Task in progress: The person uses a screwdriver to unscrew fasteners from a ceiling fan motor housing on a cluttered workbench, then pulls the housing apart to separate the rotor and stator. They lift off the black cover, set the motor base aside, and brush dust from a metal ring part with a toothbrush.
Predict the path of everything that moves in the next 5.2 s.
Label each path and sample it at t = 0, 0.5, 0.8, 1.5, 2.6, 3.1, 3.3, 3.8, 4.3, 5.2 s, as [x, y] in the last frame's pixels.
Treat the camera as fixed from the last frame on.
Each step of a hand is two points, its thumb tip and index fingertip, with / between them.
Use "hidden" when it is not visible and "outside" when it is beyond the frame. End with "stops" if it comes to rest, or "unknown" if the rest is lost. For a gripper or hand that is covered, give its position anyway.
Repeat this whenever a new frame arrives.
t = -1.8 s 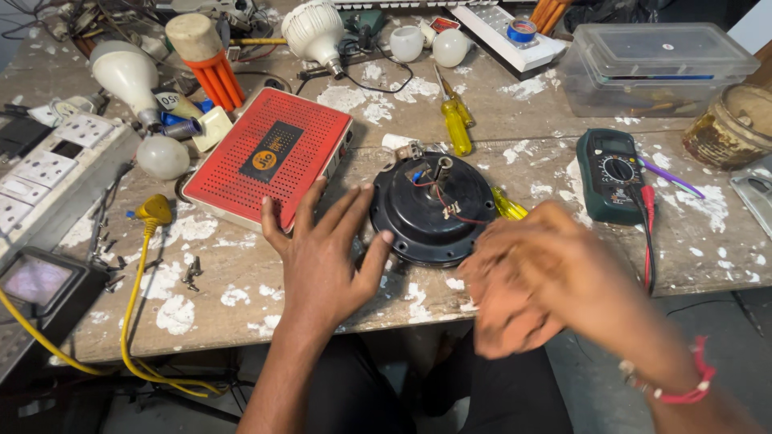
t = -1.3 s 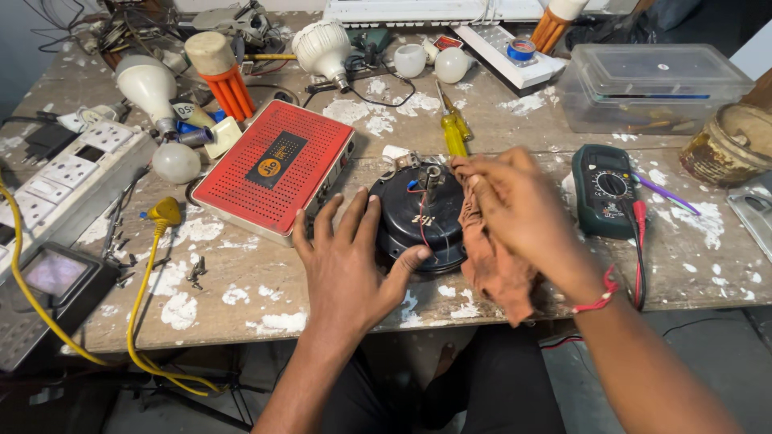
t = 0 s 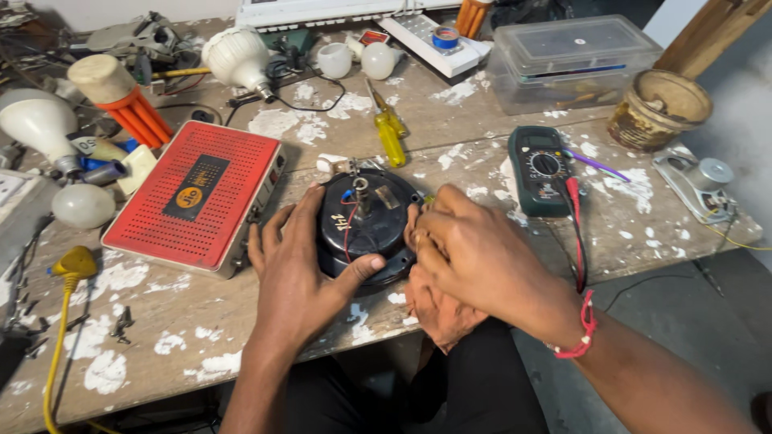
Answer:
orange-brown cloth rag: [442, 307] [476, 196] [428, 233] stops
black motor cover with stator: [368, 219] [371, 222] [368, 227] [358, 229] [350, 223] [364, 220] [366, 212] [387, 193] [409, 179] [428, 154]
round motor base with bearing: [368, 265] [373, 266] [371, 270] [362, 270] [302, 265] [312, 266] [317, 262] [322, 261] [334, 269] [334, 261]
silver metal rotor ring: hidden hidden hidden hidden [321, 254] [334, 259] [334, 257] [335, 257] [342, 265] [343, 261]
white cylindrical capacitor: [330, 163] [330, 163] [330, 163] [330, 163] hidden [333, 172] [334, 168] [347, 170] [361, 173] [384, 166]
left hand: [384, 265]/[315, 192] [390, 281]/[315, 188] [392, 305]/[308, 194] [385, 304]/[286, 193] [353, 295]/[261, 198] [356, 300]/[258, 200] [358, 302]/[261, 200] [361, 305]/[270, 204] [372, 335]/[289, 226] [367, 337]/[297, 230]
right hand: [419, 242]/[425, 237] [473, 127]/[480, 103] [383, 186]/[388, 166] [362, 183]/[363, 177] [397, 156]/[377, 174] [403, 151]/[383, 173] [403, 143]/[383, 165] [427, 122]/[403, 145] [455, 104]/[433, 128] [471, 91]/[453, 109]

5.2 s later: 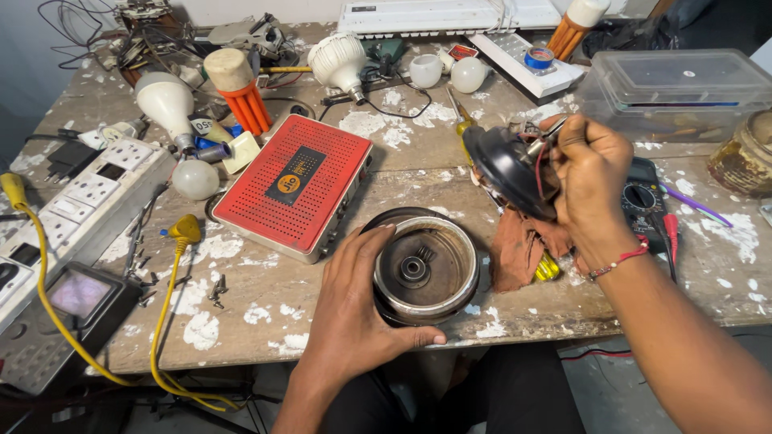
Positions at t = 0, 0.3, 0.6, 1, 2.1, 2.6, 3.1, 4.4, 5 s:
black motor cover with stator: [513, 172] [522, 169] [527, 173] [530, 183] [510, 196] [502, 197] [474, 187] [479, 187] [500, 178]
left hand: [441, 344]/[387, 230] [442, 347]/[385, 229] [441, 314]/[387, 229] [555, 247]/[466, 159] [542, 253]/[463, 161] [528, 248]/[463, 161] [510, 231]/[428, 166] [513, 230]/[434, 167] [548, 220]/[453, 150]
right hand: [570, 115]/[548, 131] [584, 118]/[564, 127] [568, 137]/[576, 129] [581, 138]/[571, 141] [583, 146]/[552, 153] [569, 146]/[543, 153] [576, 227]/[516, 126] [531, 241]/[503, 148] [581, 204]/[525, 149]

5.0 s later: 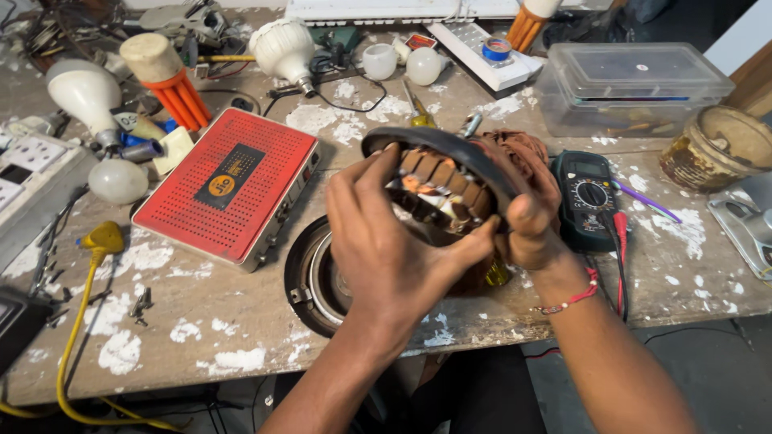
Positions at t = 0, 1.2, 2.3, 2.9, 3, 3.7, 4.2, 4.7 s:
black motor cover with stator: [444, 178] [483, 137] [449, 160] [395, 159] [394, 159] [407, 154] [404, 162] [400, 165]
left hand: [490, 224]/[385, 149] [409, 176]/[344, 110] [389, 103]/[411, 114] [327, 110]/[356, 108] [325, 110]/[359, 112] [344, 96]/[389, 119] [339, 84]/[395, 130] [332, 91]/[390, 146]
right hand: [526, 206]/[476, 145] [574, 156]/[485, 111] [430, 222]/[477, 130] [480, 142]/[488, 98] [475, 155]/[472, 117] [471, 142]/[457, 121] [462, 142]/[453, 122] [472, 169]/[458, 126]

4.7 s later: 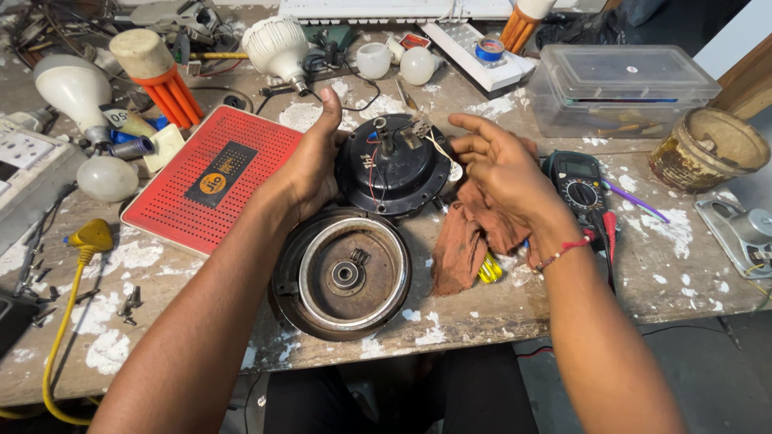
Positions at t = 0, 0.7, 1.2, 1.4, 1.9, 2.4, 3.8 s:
orange-brown cloth rag: [470, 231] [470, 231] [519, 173] [529, 189] [511, 201] stops
yellow-handled screwdriver: [490, 268] [497, 269] [497, 223] [525, 208] [504, 152] [469, 162] [468, 165]
left hand: [325, 89]/[383, 145] [338, 104]/[358, 126] [336, 102]/[373, 129] [332, 100]/[388, 139] [327, 105]/[371, 135] [333, 106]/[378, 139] [308, 86]/[347, 133]
right hand: [465, 168]/[451, 125] [444, 223]/[460, 212] [492, 237]/[494, 209] [516, 216]/[518, 193] [515, 118]/[517, 136] [461, 146]/[488, 147] [439, 134]/[449, 152]

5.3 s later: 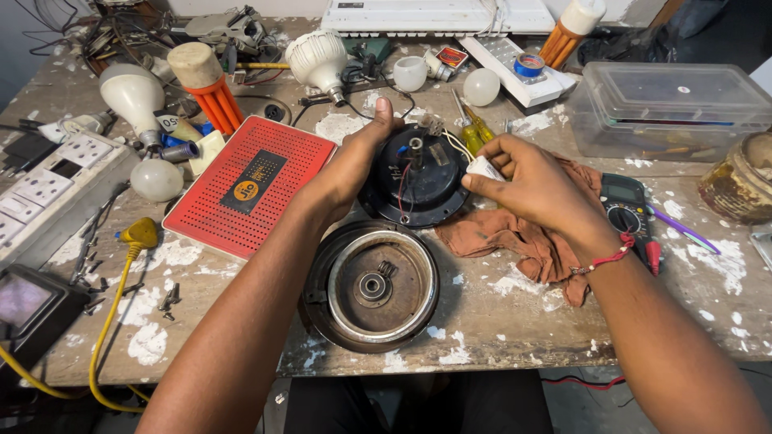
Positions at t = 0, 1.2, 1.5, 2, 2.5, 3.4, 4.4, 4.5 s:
round motor base with bearing: [370, 287] [370, 287] [370, 287] [370, 287] [370, 287] [370, 287] [467, 240] [481, 211]
silver metal rotor ring: [381, 286] [381, 286] [382, 284] [384, 287] [389, 263] [342, 249] [314, 219] [315, 218]
white cylindrical capacitor: [485, 171] [479, 198] stops
left hand: [381, 103]/[407, 131] [308, 222]/[293, 196] [308, 233]/[292, 211] [312, 241]/[296, 214] [298, 268]/[298, 212] [293, 268]/[292, 253] [265, 244]/[259, 218] [269, 245]/[263, 218]
right hand: [465, 183]/[475, 164] [418, 246]/[447, 240] [418, 260]/[436, 237] [424, 252]/[434, 236] [434, 215]/[445, 216] [395, 189]/[407, 219] [535, 200]/[528, 195] [549, 174]/[540, 169]

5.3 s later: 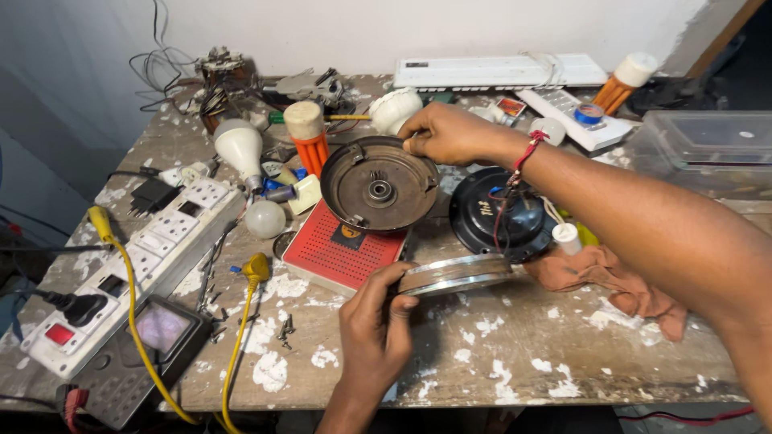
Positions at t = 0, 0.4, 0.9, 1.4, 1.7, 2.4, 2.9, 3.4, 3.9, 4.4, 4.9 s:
round motor base with bearing: [380, 186] [377, 206] stops
silver metal rotor ring: [455, 275] [460, 280] [457, 280] [449, 277] [446, 274] [443, 275] [443, 270] [448, 269] [440, 262] [445, 270] [446, 274]
purple toothbrush: outside outside outside outside outside outside outside outside outside [563, 326] [534, 306]
left hand: [410, 287]/[408, 266] [419, 289]/[415, 270] [414, 286]/[409, 263] [408, 283]/[402, 261] [409, 281]/[401, 261] [407, 282]/[398, 261] [404, 277]/[399, 259] [414, 277]/[407, 256] [414, 271]/[409, 254] [424, 276]/[409, 264] [429, 288]/[413, 272]
right hand: [403, 148]/[400, 142] [398, 165]/[392, 156] [428, 146]/[440, 131] [603, 190]/[611, 184] [572, 206]/[584, 198] [701, 181]/[699, 164] [741, 251]/[738, 242] [732, 264]/[736, 253] [740, 254]/[759, 250] [533, 309]/[530, 291] [533, 326]/[530, 312]

